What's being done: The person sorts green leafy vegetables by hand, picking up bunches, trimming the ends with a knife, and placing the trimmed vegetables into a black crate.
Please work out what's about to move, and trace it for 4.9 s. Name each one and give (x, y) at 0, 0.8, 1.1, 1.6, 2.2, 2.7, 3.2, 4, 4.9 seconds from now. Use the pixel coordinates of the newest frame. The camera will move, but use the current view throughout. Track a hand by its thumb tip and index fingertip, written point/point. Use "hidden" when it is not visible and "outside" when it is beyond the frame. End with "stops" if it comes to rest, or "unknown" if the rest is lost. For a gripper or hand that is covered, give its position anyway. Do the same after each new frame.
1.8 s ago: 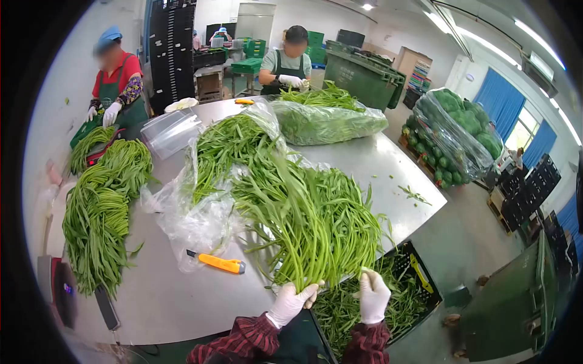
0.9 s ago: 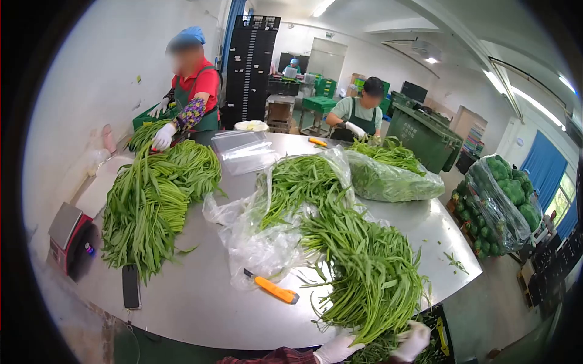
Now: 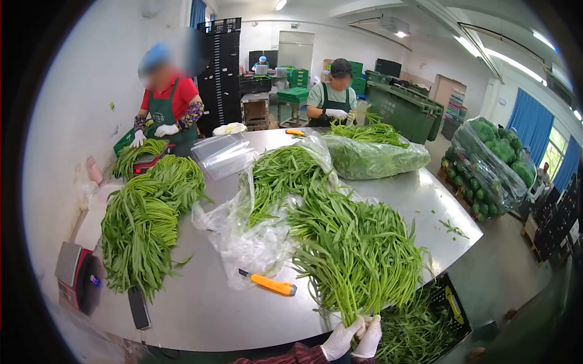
bunch of water spinach: (343, 280) (340, 283) (329, 273) (211, 110) (268, 227) (249, 248) (193, 260) (282, 255) (341, 270)
orange utility knife: (270, 284) (270, 284) (270, 284) (270, 284) (270, 284) (248, 304) (213, 312) (223, 310) (223, 310)
left hand: (359, 318)/(365, 327) (363, 316)/(364, 326) (349, 301)/(349, 317) (254, 140)/(252, 163) (283, 271)/(278, 276) (254, 299)/(252, 301) (202, 301)/(209, 309) (305, 284)/(312, 295) (363, 299)/(366, 301)
right hand: (375, 318)/(363, 319) (346, 337)/(358, 324) (348, 339)/(355, 330) (350, 340)/(356, 339) (336, 333)/(343, 333) (317, 320)/(321, 308) (337, 292)/(343, 300) (353, 273)/(353, 282) (379, 312)/(372, 318)

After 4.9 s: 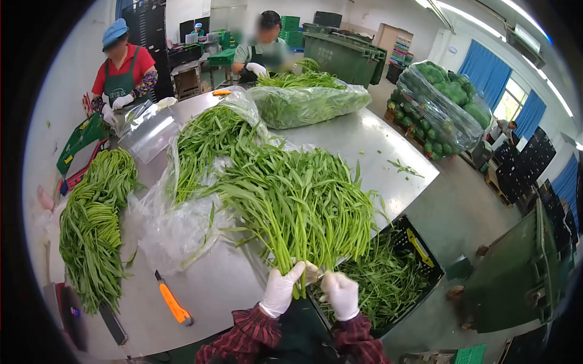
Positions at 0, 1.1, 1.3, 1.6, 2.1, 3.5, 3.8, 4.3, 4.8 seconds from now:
bunch of water spinach: (271, 232) (300, 237) (303, 237) (223, 211) (221, 233) (249, 227) (264, 235) (238, 233) (288, 232)
left hand: (303, 263)/(309, 264) (316, 287)/(317, 288) (312, 287)/(312, 289) (252, 251)/(261, 248) (262, 261)/(267, 261) (294, 265)/(294, 263) (299, 273)/(300, 274) (277, 270)/(278, 267) (310, 279)/(311, 275)
right hand: (327, 274)/(322, 282) (326, 269)/(338, 274) (323, 266)/(328, 274) (367, 256)/(366, 267) (346, 255)/(348, 261) (351, 247)/(348, 254) (360, 271)/(358, 276) (330, 239)/(336, 244) (325, 257)/(316, 261)

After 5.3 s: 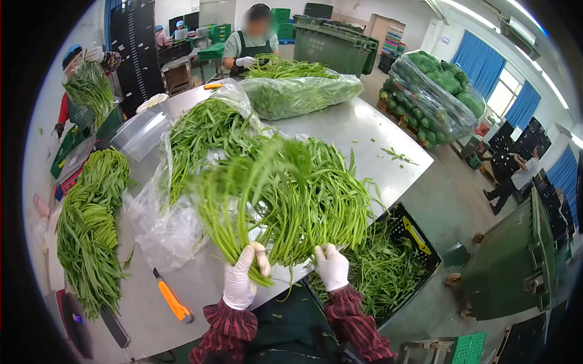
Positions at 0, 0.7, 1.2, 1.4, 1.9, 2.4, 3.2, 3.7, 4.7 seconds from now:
bunch of water spinach: (230, 207) (227, 231) (232, 231) (240, 233) (260, 224) (266, 238) (286, 235) (292, 233) (219, 225)
left hand: (248, 249)/(258, 248) (273, 248)/(274, 247) (275, 253)/(277, 251) (287, 256)/(291, 252) (306, 279)/(302, 265) (302, 278)/(298, 271) (314, 292)/(311, 282) (308, 289)/(306, 283) (252, 249)/(256, 242)
right hand: (315, 248)/(323, 249) (332, 247)/(339, 250) (351, 239)/(350, 240) (327, 266)/(328, 265) (303, 288)/(310, 275) (335, 260)/(338, 269) (346, 246)/(354, 257) (393, 236)/(388, 248) (345, 196)/(351, 200)

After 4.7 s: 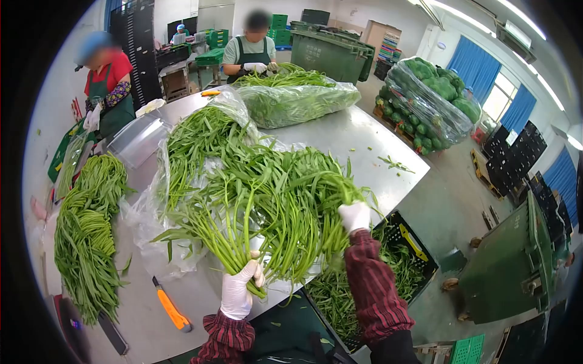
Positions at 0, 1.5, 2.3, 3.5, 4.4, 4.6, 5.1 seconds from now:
bunch of water spinach: (219, 237) (248, 225) (259, 235) (262, 231) (262, 224) (260, 217) (260, 223)
left hand: (252, 261)/(256, 253) (291, 255)/(290, 250) (292, 277)/(290, 268) (295, 279)/(294, 272) (291, 278)/(289, 274) (287, 278)/(285, 272) (290, 276)/(291, 272)
right hand: (343, 206)/(348, 210) (300, 258)/(300, 261) (287, 255)/(298, 259) (286, 268)/(286, 248) (289, 234)/(299, 248) (288, 235)/(300, 249) (283, 261)/(292, 267)

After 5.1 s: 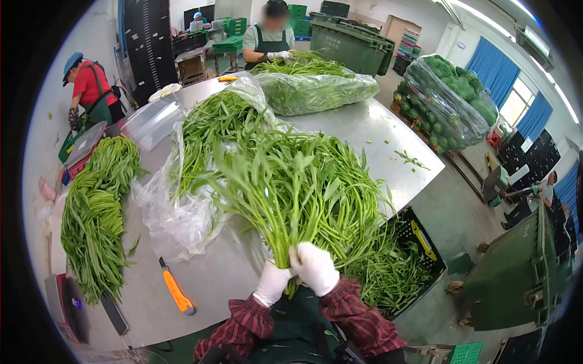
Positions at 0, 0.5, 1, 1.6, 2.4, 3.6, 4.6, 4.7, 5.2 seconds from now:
bunch of water spinach: (273, 207) (237, 213) (244, 222) (230, 221) (251, 228) (263, 229) (285, 233) (286, 233) (251, 213)
left hand: (299, 263)/(301, 259) (282, 251)/(279, 238) (278, 252)/(274, 246) (269, 247)/(264, 242) (292, 258)/(290, 250) (295, 264)/(295, 255) (308, 279)/(314, 268) (309, 279)/(314, 270) (287, 243)/(285, 231)
right hand: (294, 247)/(303, 254) (348, 260)/(343, 270) (404, 248)/(404, 257) (357, 225)/(359, 229) (352, 259)/(351, 261) (306, 271)/(310, 274) (320, 258)/(310, 255) (321, 261)/(317, 260) (342, 269)/(346, 248)

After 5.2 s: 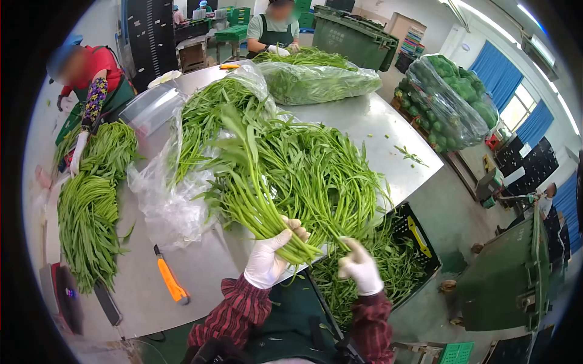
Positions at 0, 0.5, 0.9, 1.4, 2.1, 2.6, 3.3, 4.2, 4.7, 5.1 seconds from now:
bunch of water spinach: (251, 200) (237, 200) (224, 205) (231, 209) (250, 213) (267, 215) (285, 216) (263, 212) (226, 192) (285, 204)
left hand: (287, 233)/(285, 220) (270, 227)/(268, 210) (250, 226)/(251, 212) (264, 235)/(261, 225) (289, 239)/(287, 230) (295, 247)/(299, 243) (317, 264)/(314, 251) (291, 258)/(293, 244) (282, 249)/(277, 237) (318, 244)/(319, 232)
right hand: (340, 261)/(345, 240) (297, 265)/(298, 248) (379, 245)/(397, 238) (349, 240)/(348, 241) (330, 257)/(332, 260) (377, 245)/(381, 249) (329, 255)/(332, 256) (296, 277)/(302, 279) (322, 235)/(331, 237) (322, 250)/(329, 254)

